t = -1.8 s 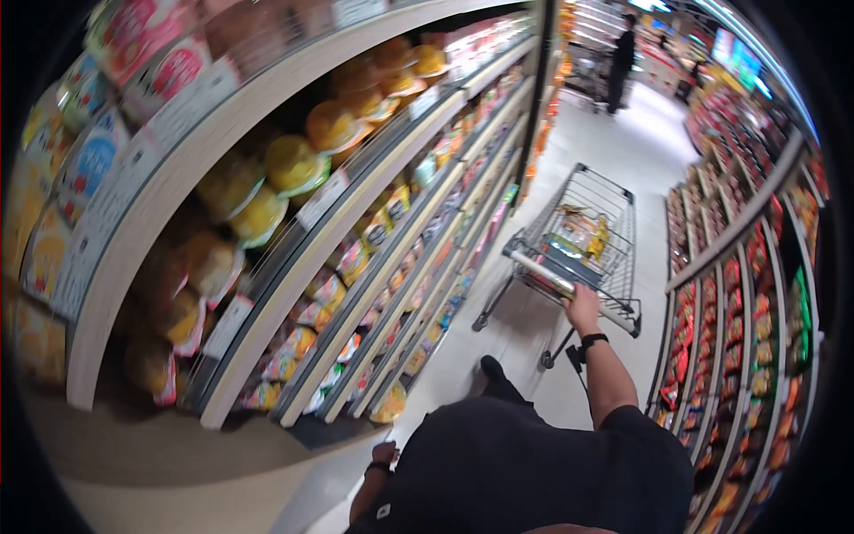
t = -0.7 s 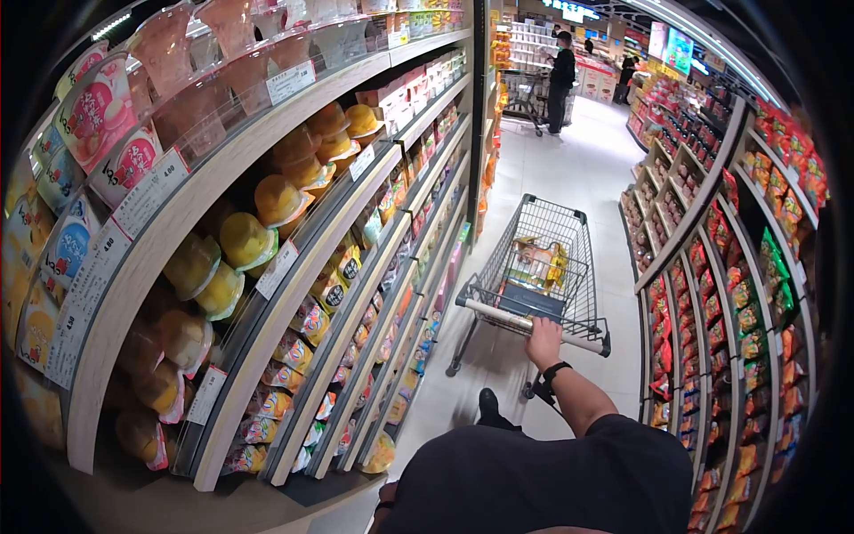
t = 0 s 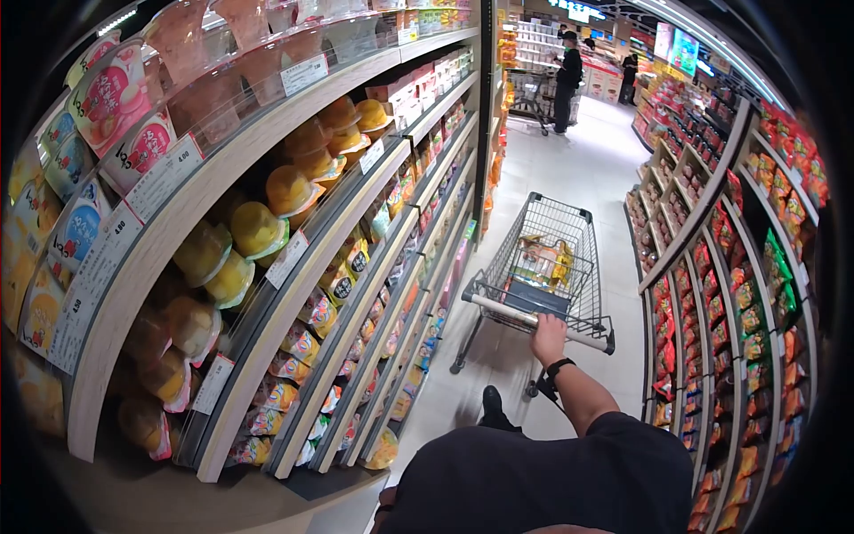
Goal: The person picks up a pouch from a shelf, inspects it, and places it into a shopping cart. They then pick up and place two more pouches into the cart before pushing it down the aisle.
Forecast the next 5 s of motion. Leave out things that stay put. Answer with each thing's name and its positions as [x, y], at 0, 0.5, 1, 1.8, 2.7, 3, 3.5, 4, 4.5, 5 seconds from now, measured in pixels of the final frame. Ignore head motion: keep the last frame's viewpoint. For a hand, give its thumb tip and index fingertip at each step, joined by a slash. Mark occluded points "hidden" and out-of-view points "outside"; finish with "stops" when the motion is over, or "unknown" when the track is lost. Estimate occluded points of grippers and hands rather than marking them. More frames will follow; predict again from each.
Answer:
yellow pouch with black label: [339, 283] [339, 283] [339, 283] [339, 283] [339, 283] [339, 283] [339, 283] [339, 283] [337, 285] [422, 283]
right hand: [537, 331]/[540, 319] [537, 331]/[540, 318] [537, 331]/[540, 319] [538, 329]/[540, 315] [510, 331]/[514, 310] [404, 368]/[392, 348] [314, 422]/[292, 406] [340, 273]/[346, 244] [338, 266]/[345, 252] [431, 262]/[433, 255]

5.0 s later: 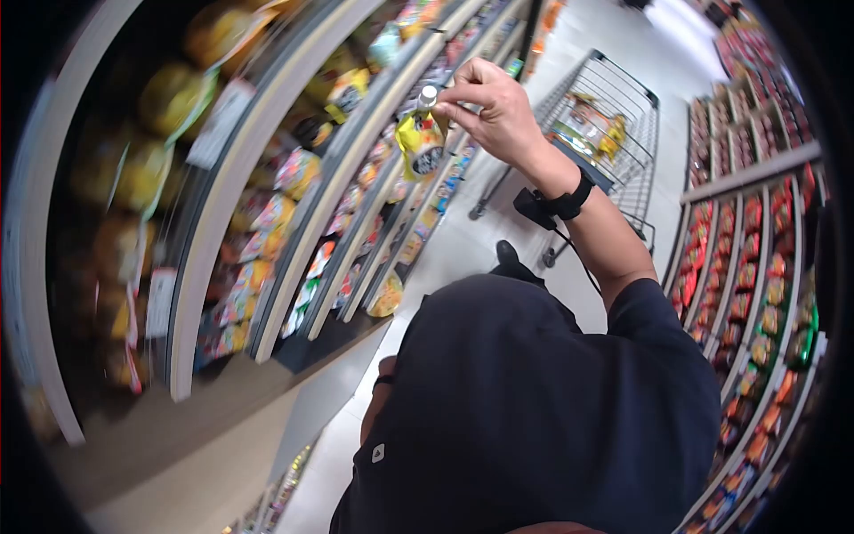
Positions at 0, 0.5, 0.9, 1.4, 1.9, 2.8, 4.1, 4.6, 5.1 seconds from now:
yellow pouch with black label: [422, 142] [580, 130] [581, 139] stops
yellow Cici jelly pouch: [274, 214] [274, 214] [274, 214] [274, 214] [274, 214] [269, 224] [349, 271] [447, 215] [620, 151]
left hand: [404, 357]/[399, 360] [421, 284]/[422, 292] [443, 280]/[442, 283] [419, 299]/[424, 306] [402, 327]/[408, 335] [391, 355]/[399, 362] [360, 280]/[313, 252] [444, 243]/[447, 227] [484, 217]/[476, 210]
right hand: [442, 110]/[446, 100] [591, 130]/[593, 132] [603, 124]/[604, 121] [558, 122]/[554, 120] [424, 168]/[417, 164] [243, 231]/[234, 225] [348, 271]/[339, 264] [485, 204]/[475, 184] [644, 158]/[644, 154]

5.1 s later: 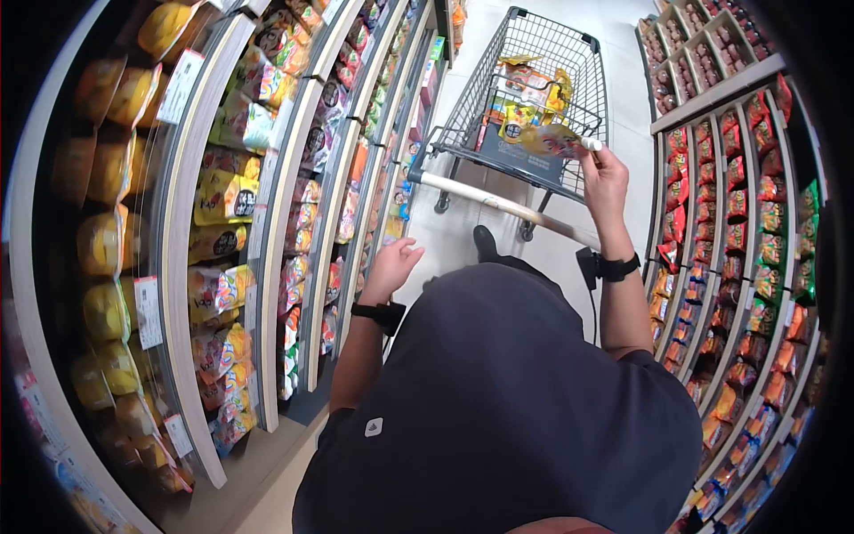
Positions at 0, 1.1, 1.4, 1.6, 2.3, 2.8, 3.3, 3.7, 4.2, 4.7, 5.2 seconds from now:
metal shopping cart: [528, 113] [528, 113] [530, 135] [530, 131] [533, 123] [532, 117] stops
pink Cici jelly pouch: hidden [304, 274] [304, 274] [304, 274] [310, 278] [313, 284] [353, 282] [384, 207] [395, 203] [401, 187] [407, 190]
left hand: [421, 253]/[413, 244] [391, 314]/[394, 319] [346, 311]/[339, 305] [286, 321]/[289, 314] [281, 321]/[289, 313] [297, 332]/[296, 325] [294, 324]/[301, 321] [296, 263]/[305, 260] [302, 256]/[309, 253] [342, 262]/[342, 255] [345, 268]/[348, 263]
right hand: [579, 148]/[579, 143] [505, 150]/[500, 144] [479, 188]/[478, 184] [476, 186]/[480, 182] [476, 184]/[486, 187] [474, 183]/[485, 187] [443, 200]/[442, 187] [371, 295]/[350, 260] [370, 288]/[355, 267] [372, 274]/[358, 253] [376, 276]/[362, 255]

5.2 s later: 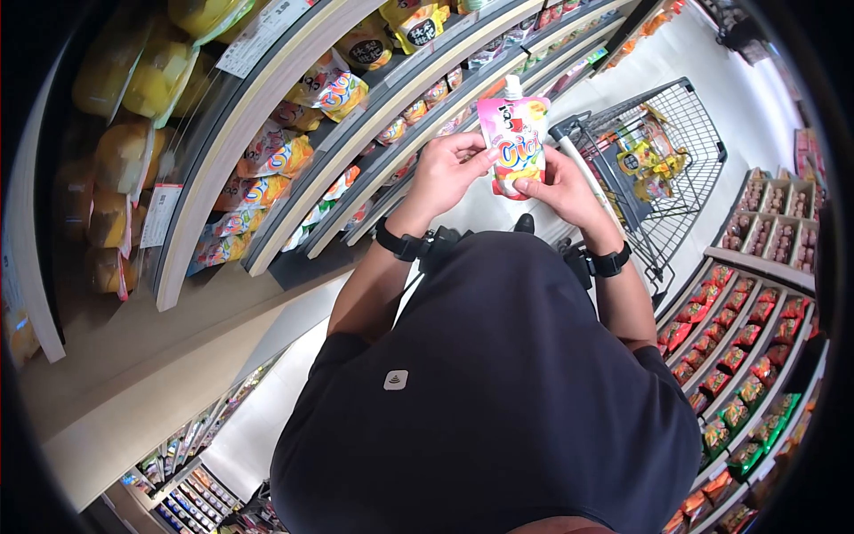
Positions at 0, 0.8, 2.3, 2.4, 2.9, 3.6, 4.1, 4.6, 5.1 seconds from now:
metal shopping cart: [643, 167] [643, 167] [643, 167] [643, 167] [643, 167] [670, 140] [699, 115] [705, 100] [703, 95]
pink Cici jelly pouch: [515, 142] [597, 158] [704, 108] stops
left hand: [497, 154]/[497, 153] [498, 165]/[497, 170] [471, 241]/[465, 247] [475, 232]/[471, 238] [588, 93]/[571, 78] [642, 93]/[632, 90] [684, 74]/[677, 73] [700, 72]/[692, 68] [711, 91]/[703, 88]
right hand: [519, 182]/[511, 156] [606, 171]/[607, 158] [633, 202]/[631, 199] [639, 203]/[637, 199] [667, 233]/[674, 226] [708, 215]/[708, 214] [745, 177]/[744, 180] [759, 164]/[756, 166] [762, 166]/[760, 169]

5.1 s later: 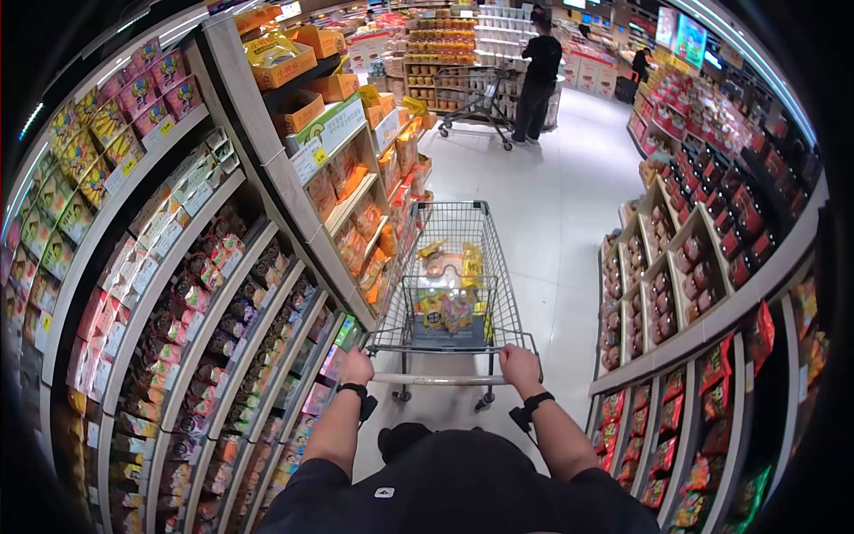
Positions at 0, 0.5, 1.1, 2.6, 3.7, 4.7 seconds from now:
metal shopping cart: [446, 291] [449, 289] [455, 299] [446, 279] [433, 265] [446, 259]
left hand: [365, 352]/[360, 353] [376, 352]/[370, 354] [361, 350]/[357, 355] [344, 308]/[343, 314] [338, 294]/[334, 298] [385, 287]/[368, 291]
right hand: [503, 352]/[506, 354] [513, 343]/[515, 345] [494, 357]/[497, 358] [474, 322]/[478, 326] [451, 311]/[457, 314] [497, 286]/[500, 290]

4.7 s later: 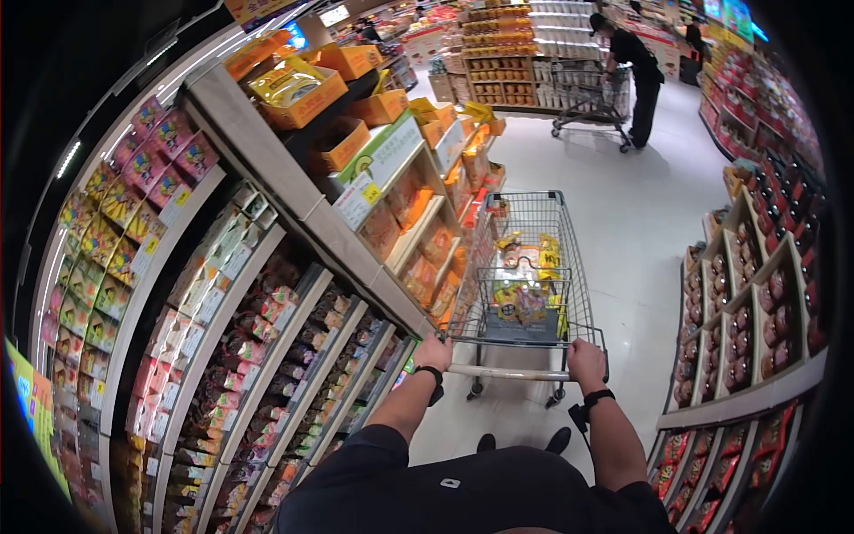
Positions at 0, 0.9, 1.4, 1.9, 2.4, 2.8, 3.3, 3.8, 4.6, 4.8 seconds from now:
metal shopping cart: [523, 283] [550, 272] [556, 264] [555, 259] [552, 254] [549, 250] [544, 245] [538, 241] [523, 234] [521, 232]
left hand: [450, 340]/[433, 341] [465, 328]/[448, 328] [477, 324]/[460, 324] [480, 318]/[464, 321] [479, 313]/[467, 318] [480, 313]/[467, 317] [475, 306]/[462, 310] [472, 299]/[461, 303] [471, 288]/[459, 293] [470, 284]/[459, 289]
right hand: [573, 347]/[575, 349] [585, 338]/[586, 341] [597, 326]/[599, 329] [598, 321]/[600, 324] [599, 314]/[600, 317] [600, 310]/[601, 314] [593, 304]/[595, 307] [590, 296]/[591, 300] [585, 286]/[589, 289] [585, 284]/[587, 286]

